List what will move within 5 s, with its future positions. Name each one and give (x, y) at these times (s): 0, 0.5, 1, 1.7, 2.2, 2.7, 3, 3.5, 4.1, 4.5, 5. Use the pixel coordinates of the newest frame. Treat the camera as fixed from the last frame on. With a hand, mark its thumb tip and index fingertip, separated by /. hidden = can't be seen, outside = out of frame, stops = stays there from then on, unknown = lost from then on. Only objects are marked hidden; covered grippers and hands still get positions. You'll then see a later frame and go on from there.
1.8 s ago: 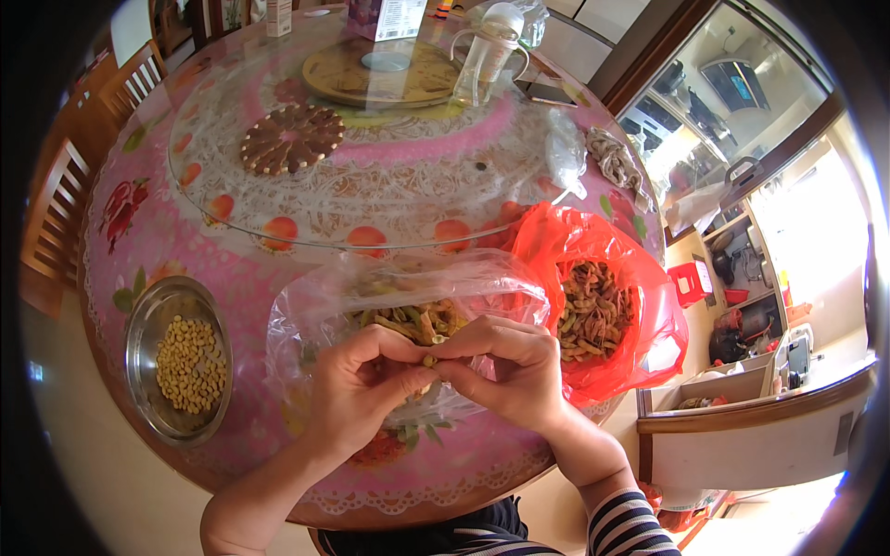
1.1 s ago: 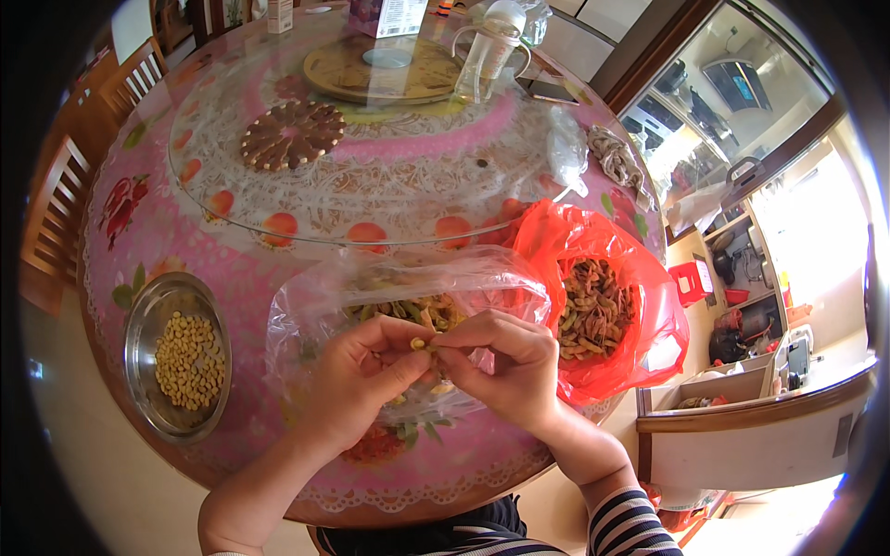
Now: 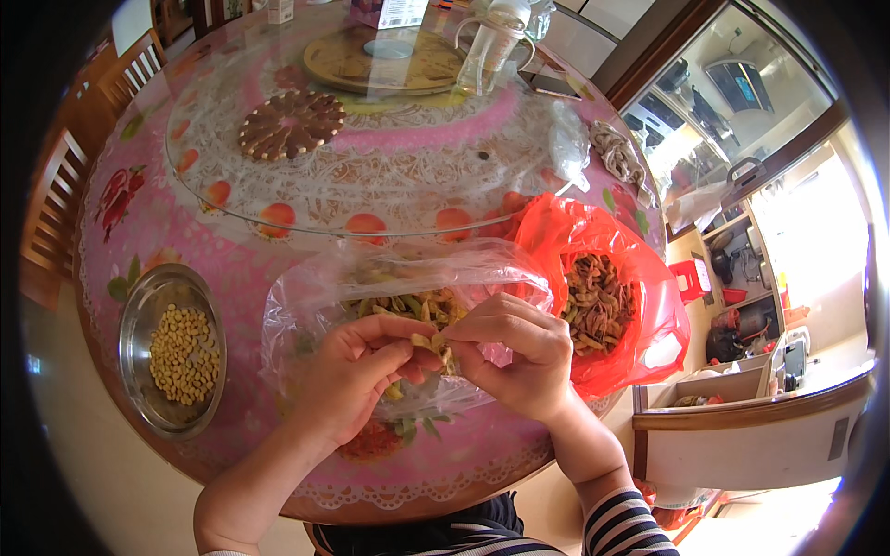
yellow-green soybean pod: (432, 345) (433, 344) (443, 346) (436, 346) (448, 331) (451, 336) (434, 354) (435, 349) (441, 375) (442, 363) (433, 356)
left hand: (406, 339)/(425, 330) (419, 348)/(429, 332) (426, 361)/(427, 341) (395, 356)/(424, 337) (422, 358)/(435, 337) (422, 346)/(429, 336) (400, 324)/(419, 324) (426, 349)/(423, 341) (433, 373)/(441, 364) (438, 372)/(436, 356) (431, 362)/(431, 348)
right hand: (461, 344)/(454, 332) (453, 351)/(450, 340) (467, 336)/(468, 325) (471, 331)/(476, 320) (496, 315)/(502, 302) (477, 318)/(482, 301) (457, 358)/(466, 348) (443, 366)/(453, 356) (444, 368)/(440, 356) (444, 366)/(440, 351) (452, 359)/(443, 345)

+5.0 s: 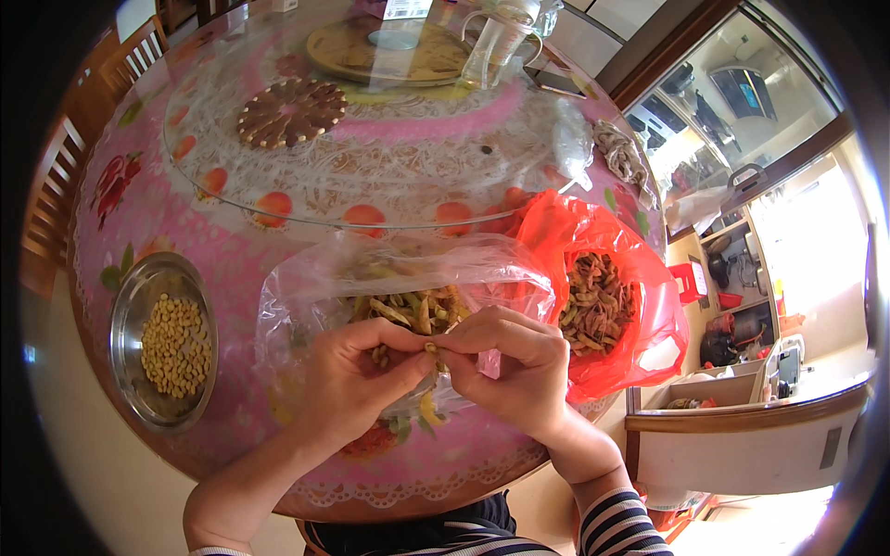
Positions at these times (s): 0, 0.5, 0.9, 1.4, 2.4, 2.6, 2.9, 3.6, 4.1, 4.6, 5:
clear baby bottle with white handles: (499, 36) (499, 36) (499, 36) (499, 36) (499, 36) (499, 36) (499, 36) (499, 36) (499, 36) (499, 36) (460, 36)
yellow-green soybean pod: (431, 353) (427, 342) (431, 346) (433, 339) (451, 328) (514, 306) (615, 306) hidden hidden hidden hidden
left hand: (429, 359)/(429, 345) (413, 337)/(424, 318) (408, 342)/(413, 326) (403, 349)/(418, 333) (398, 354)/(429, 326) (394, 345)/(427, 314) (184, 311)/(197, 302) (159, 322)/(158, 290) unknown
right hand: (451, 357)/(442, 342) (457, 343)/(452, 330) (452, 343)/(449, 332) (470, 330)/(468, 321) (498, 311)/(504, 297) (575, 294)/(582, 281) (652, 289)/(657, 282) (490, 206)/(493, 201) (430, 223)/(435, 213) (561, 378)/(568, 358) (542, 436)/(555, 420)

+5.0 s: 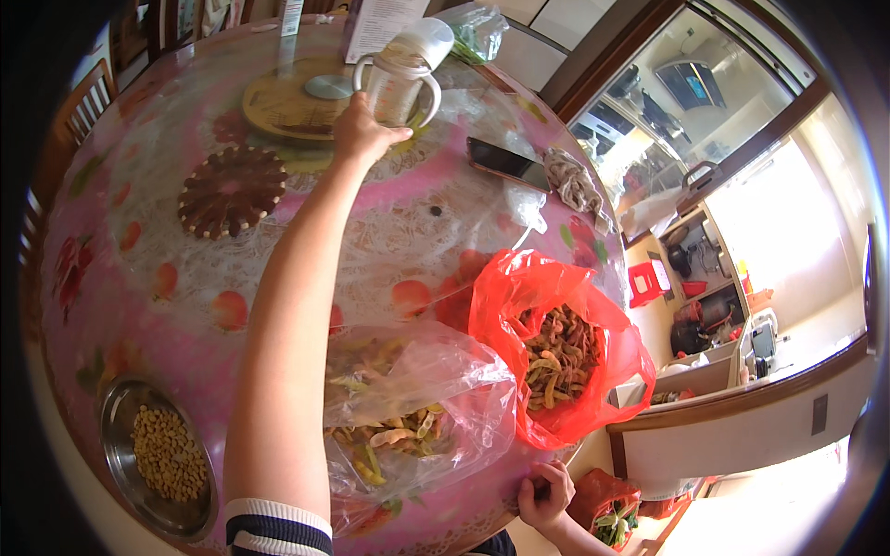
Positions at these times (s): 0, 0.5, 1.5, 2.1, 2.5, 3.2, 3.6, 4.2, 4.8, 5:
clear baby bottle with white handles: (400, 78) (300, 46) (37, 233) hidden hidden hidden hidden hidden hidden hidden
left hand: (408, 129)/(375, 98) (310, 100)/(278, 75) (85, 197)/(71, 183) (68, 246)/(54, 230) (67, 235)/(59, 229) (66, 221)/(60, 212) (66, 219)/(62, 213) (43, 243)/(37, 241) (514, 421)/(526, 381) (546, 427)/(552, 401)
right hand: (524, 477)/(534, 463) (524, 473)/(531, 460) (514, 471)/(523, 453) (536, 463)/(538, 451) (543, 463)/(544, 448) (550, 463)/(548, 448) (549, 463)/(546, 449) (527, 466)/(531, 453) (549, 354)/(551, 338) (570, 362)/(574, 353)

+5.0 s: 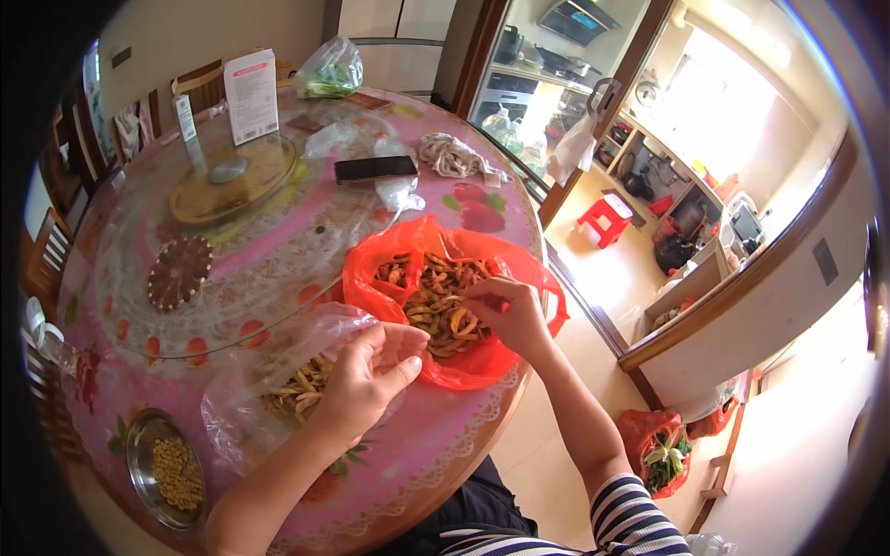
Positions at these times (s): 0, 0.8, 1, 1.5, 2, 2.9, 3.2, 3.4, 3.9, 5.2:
yellow-green soybean pod: hidden (446, 332) (445, 335) (442, 353) hidden hidden hidden hidden hidden hidden
brownish soybean pod: hidden hidden hidden hidden hidden hidden (487, 294) (477, 292) (350, 378) (299, 394)
left hand: (421, 359)/(422, 336) (442, 334)/(435, 332) (442, 342)/(435, 338) (443, 360)/(430, 354) (276, 396)/(272, 363) (354, 411)/(351, 384) (370, 413)/(368, 387) (391, 403)/(392, 384) (334, 370)/(351, 357) (301, 407)/(291, 411)
right hand: (469, 305)/(470, 295) (448, 355)/(448, 339) (438, 355)/(438, 349) (433, 374)/(436, 366) (471, 309)/(466, 282) (482, 291)/(484, 272) (503, 296)/(508, 275) (488, 302)/(496, 282) (374, 380)/(361, 370) (305, 397)/(301, 383)

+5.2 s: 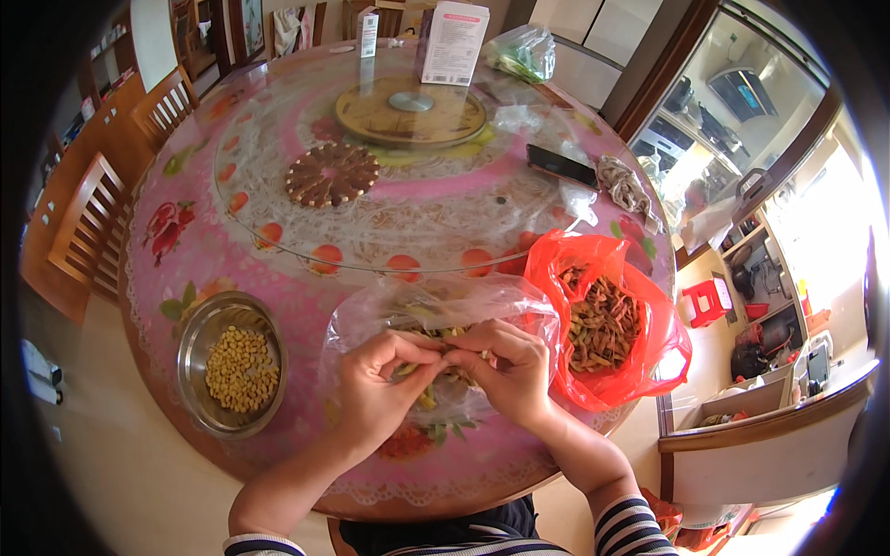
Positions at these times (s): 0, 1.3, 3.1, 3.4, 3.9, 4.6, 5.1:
brownish soybean pod: (445, 350) (452, 373) (453, 361) (445, 361) (456, 361) hidden hidden
left hand: (439, 363)/(430, 364) (446, 372)/(448, 367) (437, 362)/(439, 351) (419, 374)/(424, 365) (413, 343)/(428, 345) (391, 323)/(399, 298) (420, 362)/(442, 343)
right hand: (450, 356)/(454, 342) (463, 373)/(458, 361) (468, 358)/(473, 351) (467, 358)/(467, 350) (481, 348)/(485, 339) (458, 340)/(470, 290) (594, 322)/(593, 312)

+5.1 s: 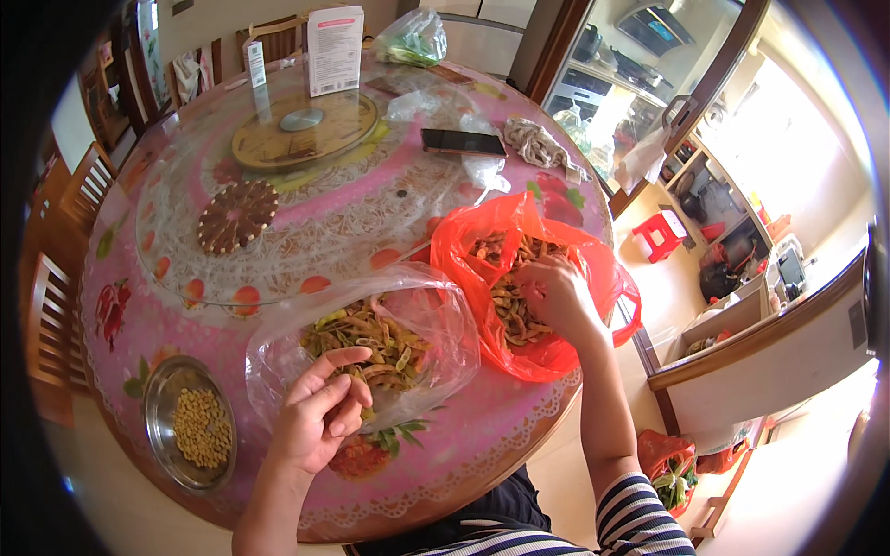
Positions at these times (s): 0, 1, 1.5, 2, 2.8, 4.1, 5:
green soybean pod: hidden (517, 278) (379, 332) (383, 364) (392, 369) (374, 354) (375, 361)
left hand: (346, 380)/(363, 356) (179, 415)/(182, 403) (381, 362)/(365, 347) (373, 377)/(356, 385) (383, 382)/(368, 389) (372, 370)/(361, 367) (375, 373)/(369, 359)
right hand: (526, 291)/(522, 281) (520, 275)/(529, 272) (383, 349)/(379, 331) (387, 373)/(383, 349) (396, 378)/(391, 362) (384, 356)/(379, 345) (388, 365)/(382, 355)

